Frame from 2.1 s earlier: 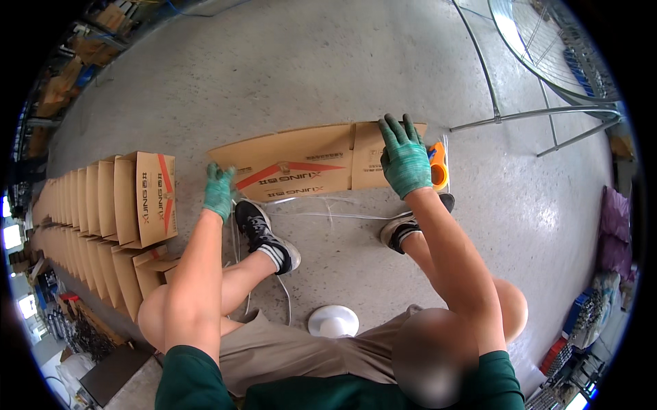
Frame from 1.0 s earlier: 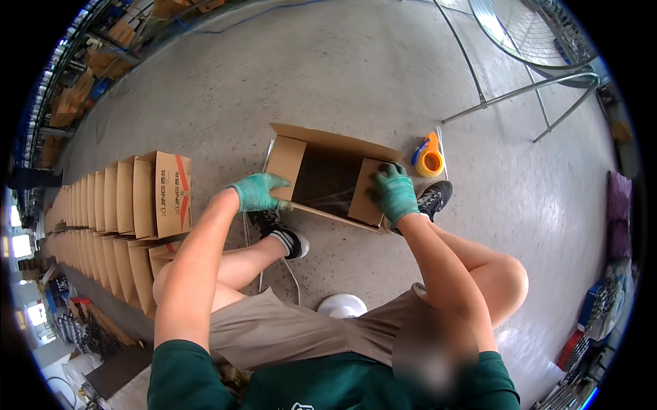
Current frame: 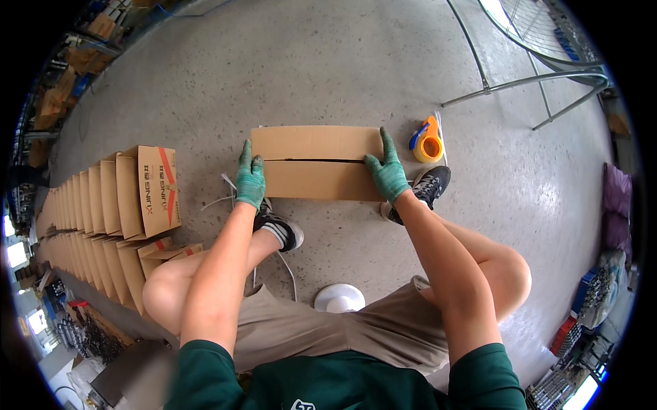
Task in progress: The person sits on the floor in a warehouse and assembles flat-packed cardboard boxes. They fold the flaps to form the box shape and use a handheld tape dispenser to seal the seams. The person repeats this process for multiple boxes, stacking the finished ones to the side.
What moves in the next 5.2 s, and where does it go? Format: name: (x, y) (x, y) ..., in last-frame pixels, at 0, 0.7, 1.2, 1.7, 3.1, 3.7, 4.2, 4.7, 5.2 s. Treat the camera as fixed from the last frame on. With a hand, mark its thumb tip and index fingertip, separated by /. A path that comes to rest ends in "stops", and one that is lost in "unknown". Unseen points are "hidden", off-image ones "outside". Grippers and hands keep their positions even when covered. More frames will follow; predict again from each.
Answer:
brown cardboard box with red print: (317, 163) (321, 170) (323, 178) (324, 164) (326, 167) (335, 163) (333, 165) (315, 167) (312, 165)
orange and blue tape dispenser: (426, 141) (430, 135) (426, 128) (339, 156) (333, 159) (405, 158) (411, 167) (399, 169) (415, 144)
left hand: (258, 157)/(248, 140) (258, 159)/(251, 147) (262, 159)/(255, 145) (265, 156)/(256, 142) (254, 167)/(251, 164) (286, 155)/(287, 140) (288, 163)/(284, 141) (387, 168)/(385, 159) (362, 160)/(367, 139)
right hand: (366, 157)/(381, 131) (406, 146)/(415, 132) (425, 142)/(426, 131) (359, 149)/(359, 141) (357, 165)/(363, 157) (420, 165)/(431, 161) (415, 176)/(416, 155) (402, 183)/(398, 171) (408, 157)/(407, 154)

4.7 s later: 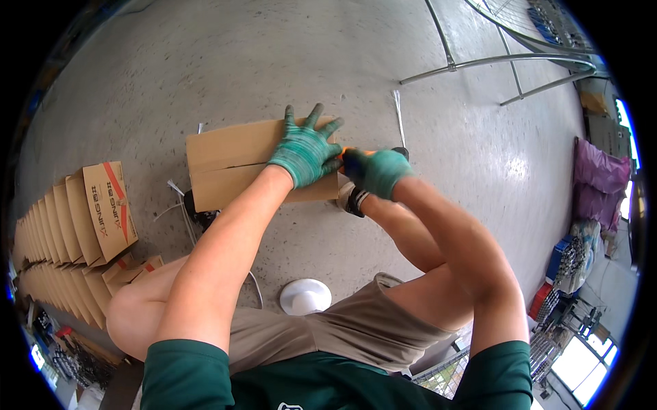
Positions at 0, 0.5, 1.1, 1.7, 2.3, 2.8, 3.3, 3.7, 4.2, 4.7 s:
brown cardboard box with red print: (261, 164) (258, 162) (218, 118) (241, 128) (113, 179) (114, 213) (121, 211) stops
orange and blue tape dispenser: (352, 162) (369, 132) (331, 114) (373, 82) (419, 105) (403, 120) (289, 216) (265, 209) (319, 352) (343, 383)
left hand: (339, 161)/(337, 150) (311, 154)/(315, 129) (121, 187)/(151, 178) (259, 197)/(244, 190) (127, 218)/(122, 219) (116, 236)/(106, 230) (232, 188)/(223, 153) (166, 140)/(167, 122) (235, 259)/(236, 244) (222, 296)/(223, 276)
right hand: (358, 175)/(353, 161) (363, 145)/(363, 141) (323, 124)/(317, 113) (386, 89)/(368, 67) (438, 99)/(424, 80) (414, 108)/(396, 90) (278, 182)/(266, 164) (300, 257)/(281, 244) (330, 375)/(326, 371) (411, 368)/(410, 360)

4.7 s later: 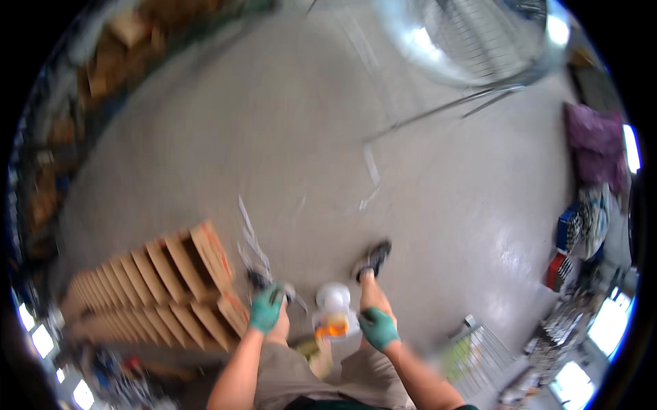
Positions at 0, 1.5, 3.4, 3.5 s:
left hand: (279, 294)/(278, 286) (494, 46)/(490, 46) unknown
right hand: (364, 319)/(366, 317) (554, 209)/(550, 211) unknown

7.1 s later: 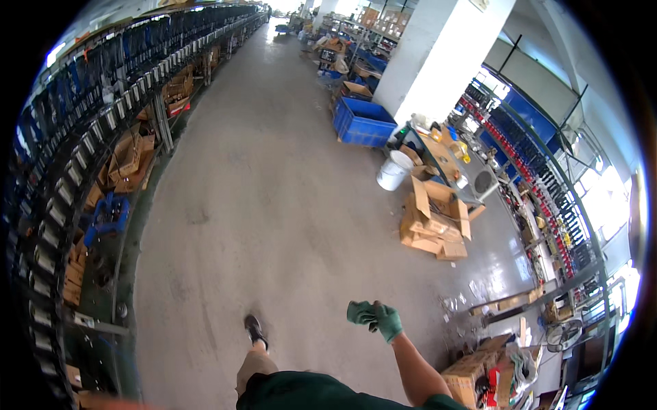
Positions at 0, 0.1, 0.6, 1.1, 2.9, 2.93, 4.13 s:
green work glove: (361, 314) (351, 275) (272, 128) (261, 85) (272, 38) (274, 38) hidden
left hand: (143, 406)/(108, 383) (188, 261)/(182, 235) (256, 120)/(262, 121) (254, 80)/(255, 81) (273, 39)/(274, 39) (275, 38)/(276, 38) (284, 29)/(287, 30)
right hand: (374, 302)/(365, 311) (376, 264)/(360, 272) (294, 123)/(281, 130) (275, 84)/(276, 91) (273, 39)/(273, 39) (273, 39)/(273, 39) (285, 31)/(286, 31)

